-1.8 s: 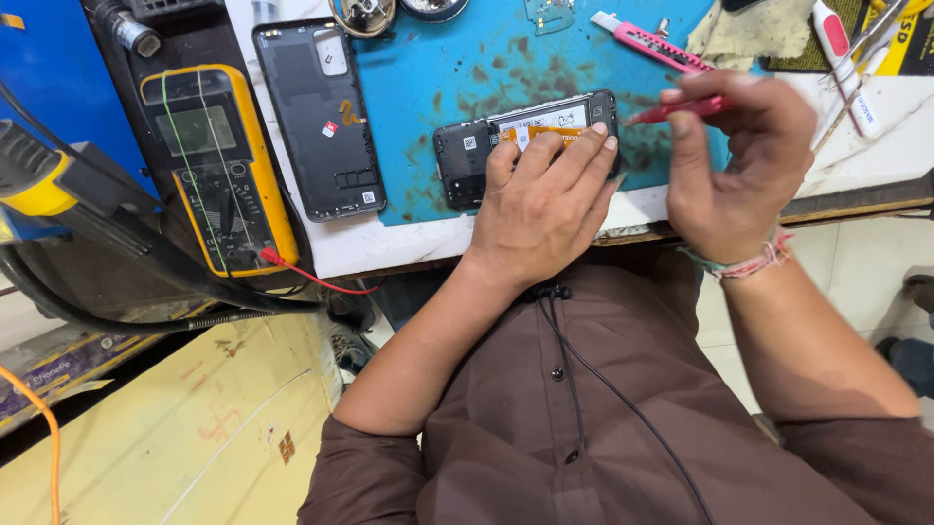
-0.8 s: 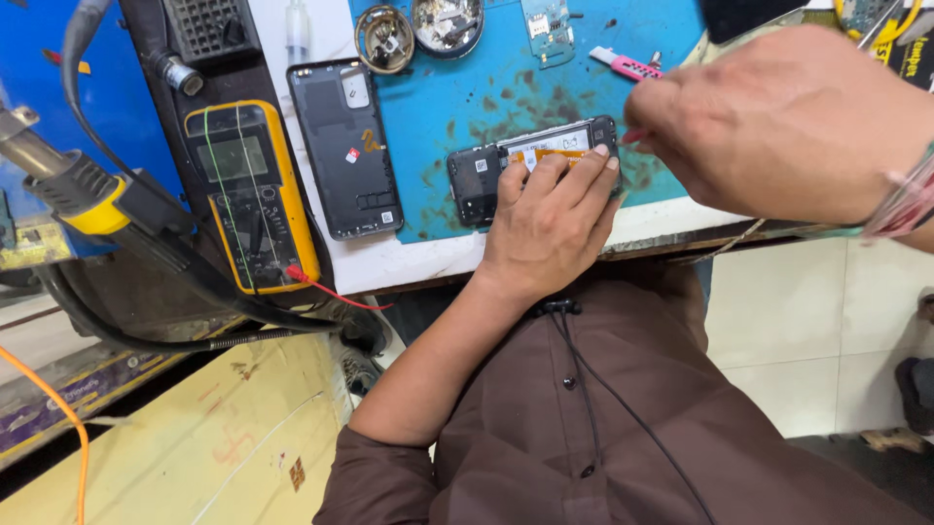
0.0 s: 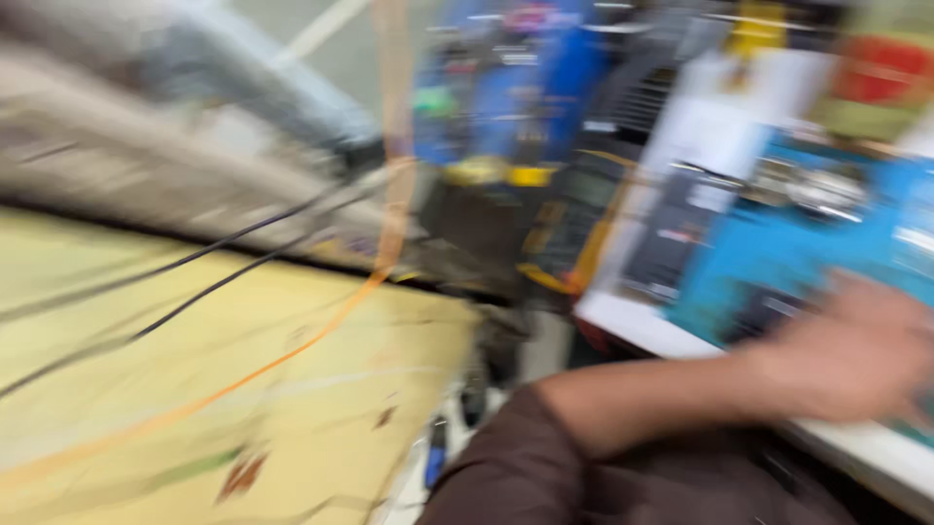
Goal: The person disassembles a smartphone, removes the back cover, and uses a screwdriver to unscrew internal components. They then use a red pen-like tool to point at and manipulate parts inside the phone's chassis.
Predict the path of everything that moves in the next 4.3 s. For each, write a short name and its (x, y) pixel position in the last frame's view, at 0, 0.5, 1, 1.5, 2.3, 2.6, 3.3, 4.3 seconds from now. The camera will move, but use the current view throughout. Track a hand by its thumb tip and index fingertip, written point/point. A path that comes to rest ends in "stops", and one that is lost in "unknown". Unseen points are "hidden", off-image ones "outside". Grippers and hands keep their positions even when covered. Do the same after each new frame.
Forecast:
red precision screwdriver: hidden hidden (491, 115) (468, 119) (670, 67) (637, 80) (705, 74) (716, 92)
left hand: (841, 402)/(848, 337) (857, 368)/(883, 286) (532, 265)/(520, 237) (463, 201)/(424, 164) (537, 141)/(525, 92) (561, 145)/(542, 100) (593, 123)/(585, 107) (626, 171)/(587, 94)
right hand: (822, 227)/(849, 236) (781, 181)/(798, 158) (502, 116)/(516, 78) (477, 118)/(491, 84) (666, 72)/(710, 35) (635, 83)/(672, 38) (700, 62)/(760, 17) (716, 98)/(756, 40)

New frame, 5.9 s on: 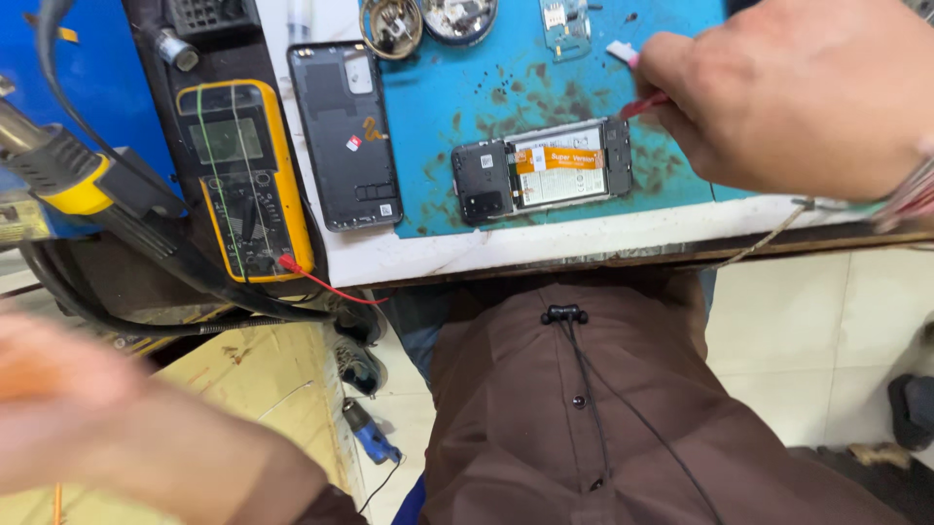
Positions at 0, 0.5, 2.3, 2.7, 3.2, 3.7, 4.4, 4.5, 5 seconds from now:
red precision screwdriver: (647, 104) (623, 100) hidden (554, 33) (670, 56) (666, 96) (670, 76) stops
left hand: (6, 297)/outside (643, 218)/(612, 136) (641, 215)/(606, 142) (554, 178)/(527, 140) (568, 120)/(557, 105) (585, 130)/(579, 114) (613, 180)/(584, 147) (612, 182)/(583, 149) (617, 196)/(596, 170)

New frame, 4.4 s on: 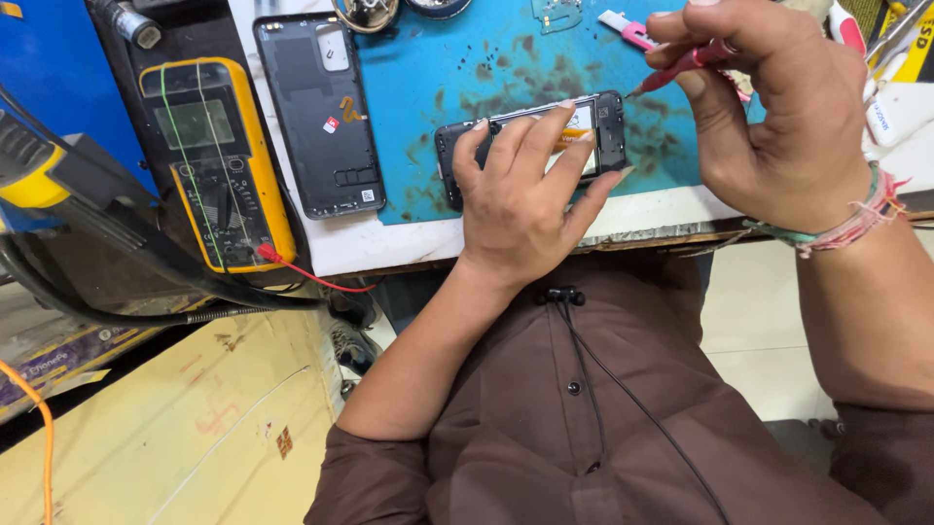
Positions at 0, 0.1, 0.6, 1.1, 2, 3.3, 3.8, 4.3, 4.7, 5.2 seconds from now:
red precision screwdriver: (682, 66) (678, 66) (676, 68) (644, 92) (568, 13) (565, 86) (533, 99) (506, 114) stops
left hand: (614, 174)/(583, 138) (613, 176)/(582, 140) (617, 191)/(596, 163) (615, 211)/(605, 169) (518, 145)/(501, 123) (498, 138)/(487, 119) (538, 179)/(482, 128) (536, 183)/(477, 134) (531, 180)/(472, 132) (539, 195)/(470, 131)
right hand: (689, 58)/(709, 27) (688, 57)/(703, 24) (645, 84)/(686, 70) (644, 95)/(705, 75) (601, 1)/(591, 4) (573, 94)/(598, 54) (541, 100)/(523, 65) (519, 107)/(478, 86) (491, 132)/(473, 107) (519, 120)/(555, 97)

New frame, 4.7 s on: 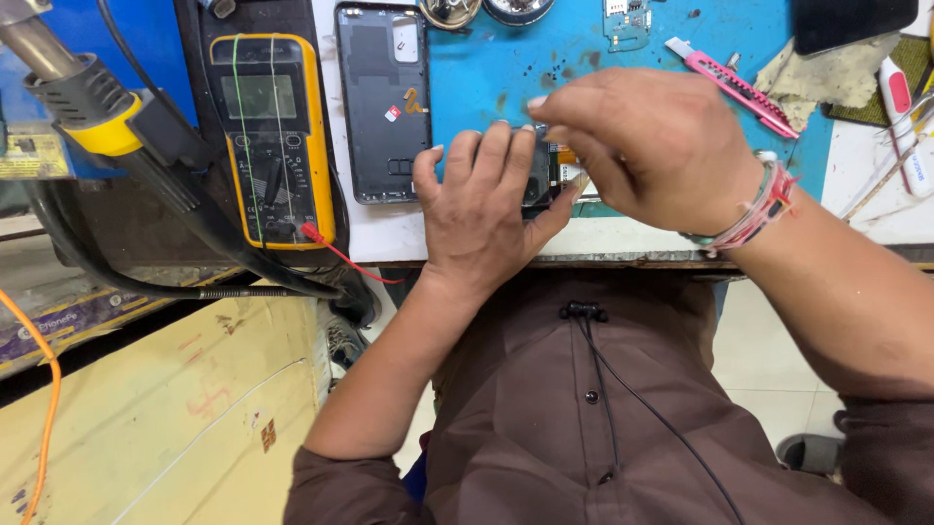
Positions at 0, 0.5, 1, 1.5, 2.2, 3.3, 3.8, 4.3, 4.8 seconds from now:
red precision screwdriver: (570, 110) (564, 111) (618, 69) (686, 17) (661, 21) (680, 66) (681, 79) (674, 87) (676, 87)
left hand: (570, 183)/(524, 131) (577, 198)/(523, 129) (575, 200)/(523, 127) (575, 205)/(516, 117) (615, 162)/(547, 63) (583, 132)/(570, 115) stops
right hand: (556, 126)/(547, 99) (578, 121)/(613, 104) (570, 119)/(600, 101) (666, 26)/(675, 6) (660, 26)/outside (688, 65)/outside (682, 85)/(733, 10) (669, 89)/(720, 34) (666, 91)/(719, 39)

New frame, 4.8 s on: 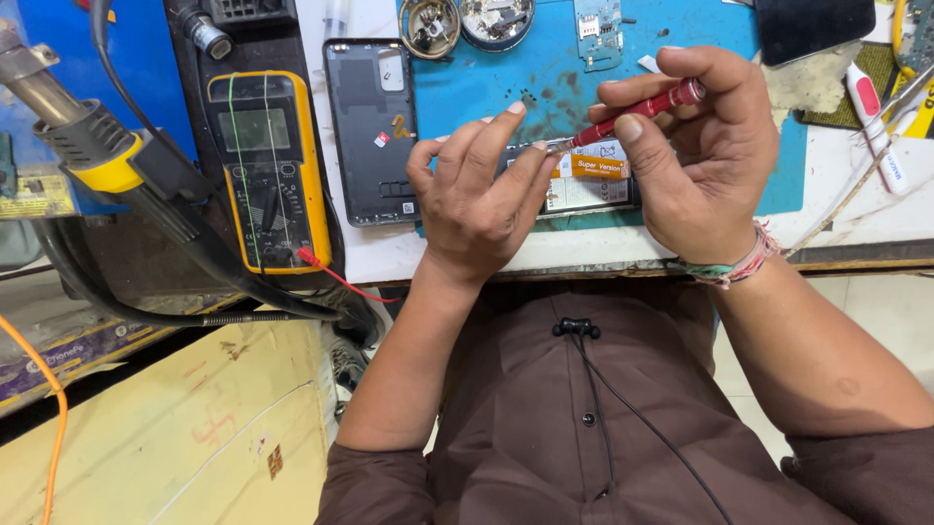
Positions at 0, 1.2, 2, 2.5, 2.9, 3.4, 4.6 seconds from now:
red precision screwdriver: (633, 115) (615, 122) (604, 138) (564, 207) (529, 213) hidden (637, 96)
left hand: (554, 160)/(539, 144) (541, 159)/(529, 145) (543, 160)/(532, 145) (548, 235)/(509, 197) (541, 232)/(508, 201) (526, 227)/(507, 199) (570, 219)/(509, 142)
right hand: (625, 118)/(668, 71) (604, 128)/(652, 73) (590, 147)/(622, 88) (568, 208)/(552, 173) (546, 224)/(524, 198) (566, 235)/(570, 214) (612, 116)/(624, 94)

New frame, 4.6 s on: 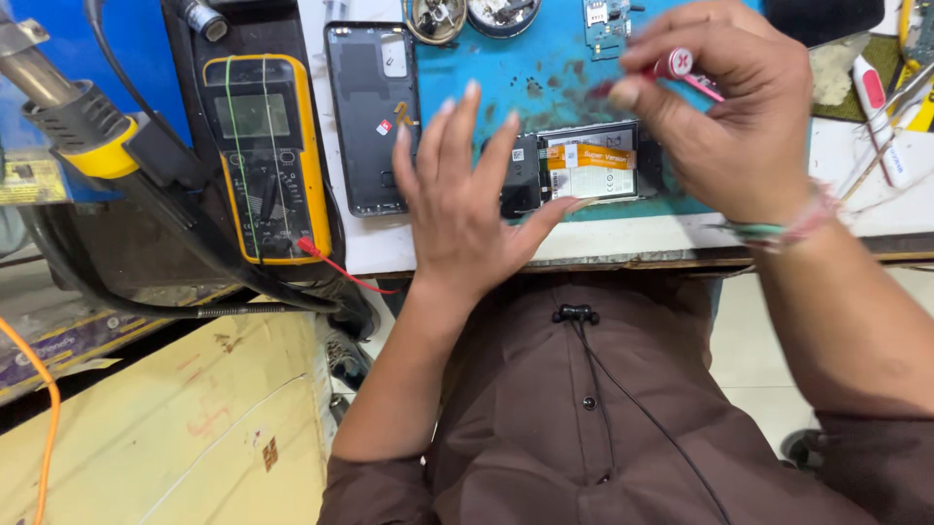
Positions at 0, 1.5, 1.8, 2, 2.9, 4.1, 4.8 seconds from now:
red precision screwdriver: (642, 74) (694, 71) (692, 78) (685, 80) (723, 140) (655, 195) (657, 196)
left hand: (573, 203)/(511, 126) (591, 124)/(580, 95) (586, 118)/(577, 107) (589, 117)/(581, 105) (628, 198)/(608, 155) (617, 244)/(598, 215) (612, 230)/(615, 200)
right hand: (617, 95)/(629, 73) (706, 70)/(741, 30) (704, 74)/(738, 40) (700, 77)/(734, 43) (718, 148)/(777, 98) (668, 216)/(693, 199) (670, 222)/(714, 212)

